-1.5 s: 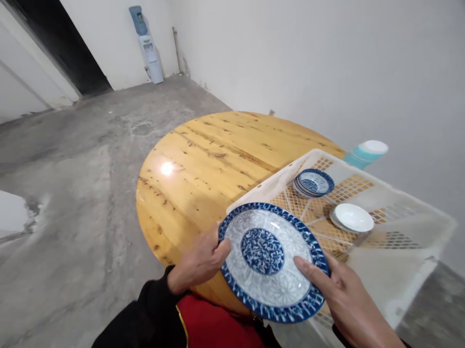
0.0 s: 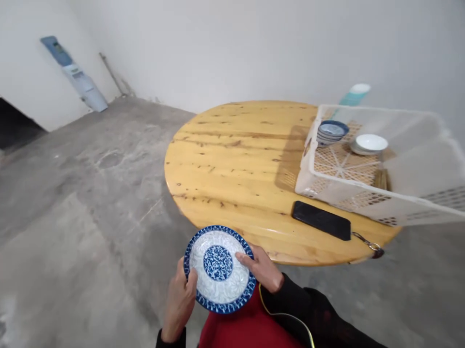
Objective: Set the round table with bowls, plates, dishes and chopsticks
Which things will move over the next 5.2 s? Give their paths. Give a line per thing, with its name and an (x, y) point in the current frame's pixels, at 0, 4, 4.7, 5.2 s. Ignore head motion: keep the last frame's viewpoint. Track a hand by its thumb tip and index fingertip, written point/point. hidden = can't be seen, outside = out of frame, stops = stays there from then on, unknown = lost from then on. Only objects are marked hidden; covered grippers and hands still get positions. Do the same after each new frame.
blue and white patterned plate: (219, 268) (231, 136) (232, 120) (222, 176)
left hand: (192, 268)/(193, 258) (222, 127)/(223, 128) (220, 114)/(225, 110) unknown
right hand: (234, 252)/(230, 252) (238, 140)/(240, 145) (239, 134)/(239, 132) (222, 188)/(224, 190)

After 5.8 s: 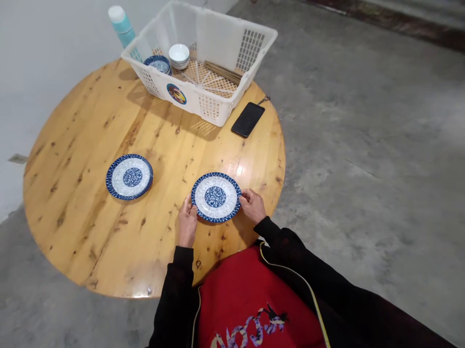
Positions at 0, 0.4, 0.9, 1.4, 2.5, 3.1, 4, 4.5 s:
left hand: (197, 206)/(193, 194) (199, 207)/(195, 195) (198, 205)/(200, 195) (190, 207)/(190, 203) (183, 274)/(182, 264) (228, 336)/(222, 316) outside outside
right hand: (239, 198)/(236, 196) (240, 197)/(238, 196) (239, 199)/(237, 197) (246, 200)/(246, 199) (272, 261)/(269, 256) (274, 297)/(267, 288) (194, 334)/(191, 328) (194, 324)/(194, 318)

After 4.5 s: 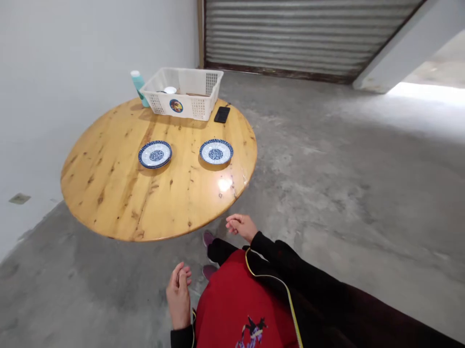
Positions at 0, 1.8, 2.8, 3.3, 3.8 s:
left hand: (184, 268)/(184, 265) (145, 208)/(147, 214) unknown
right hand: (228, 222)/(227, 222) (220, 164)/(222, 164) (206, 171)/(207, 175) (172, 161)/(173, 160) (170, 157)/(171, 154)

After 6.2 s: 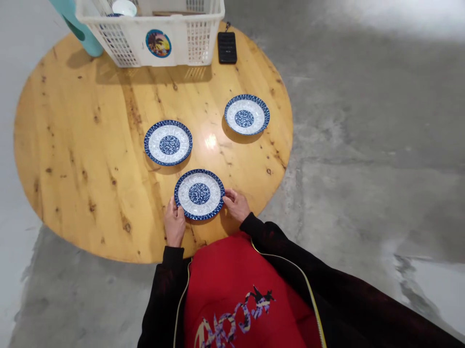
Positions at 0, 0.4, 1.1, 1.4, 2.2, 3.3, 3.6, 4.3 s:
left hand: (182, 205)/(177, 195) (173, 208)/(170, 201) (180, 205)/(180, 214) (179, 204)/(181, 209) (190, 253)/(186, 249) (124, 314)/(129, 300) (111, 315)/(120, 298) (99, 245)/(109, 236)
right hand: (223, 198)/(220, 194) (241, 198)/(243, 196) (219, 201)/(221, 199) (225, 199)/(226, 197) (242, 224)/(239, 222) (174, 279)/(170, 276) (163, 287)/(160, 284) (188, 171)/(190, 167)

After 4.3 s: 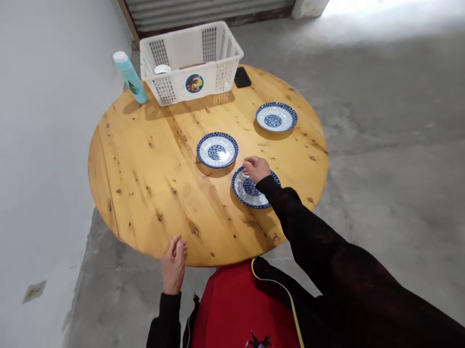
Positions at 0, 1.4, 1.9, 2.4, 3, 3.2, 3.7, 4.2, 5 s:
blue and white patterned plate: (217, 151) (190, 147) (190, 143) (179, 136) (159, 199) (156, 203) (160, 199) (161, 198) (161, 194)
left hand: (183, 240)/(183, 237) (172, 150)/(174, 148) unknown

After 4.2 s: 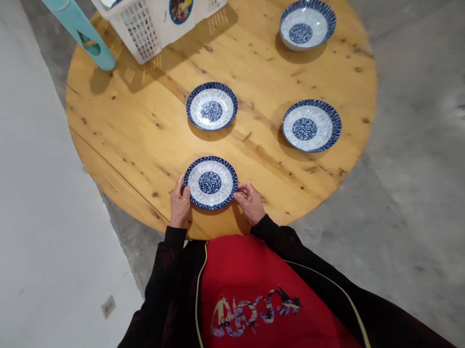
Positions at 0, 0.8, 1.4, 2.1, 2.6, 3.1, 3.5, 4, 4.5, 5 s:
right hand: (233, 195)/(236, 190) (231, 191)/(233, 187) (231, 191)/(233, 186) (244, 203)/(248, 199) (253, 229)/(252, 222) (282, 260)/(277, 251) (274, 264)/(268, 256) (220, 261)/(219, 257) (198, 255)/(200, 250) (209, 209)/(213, 211)

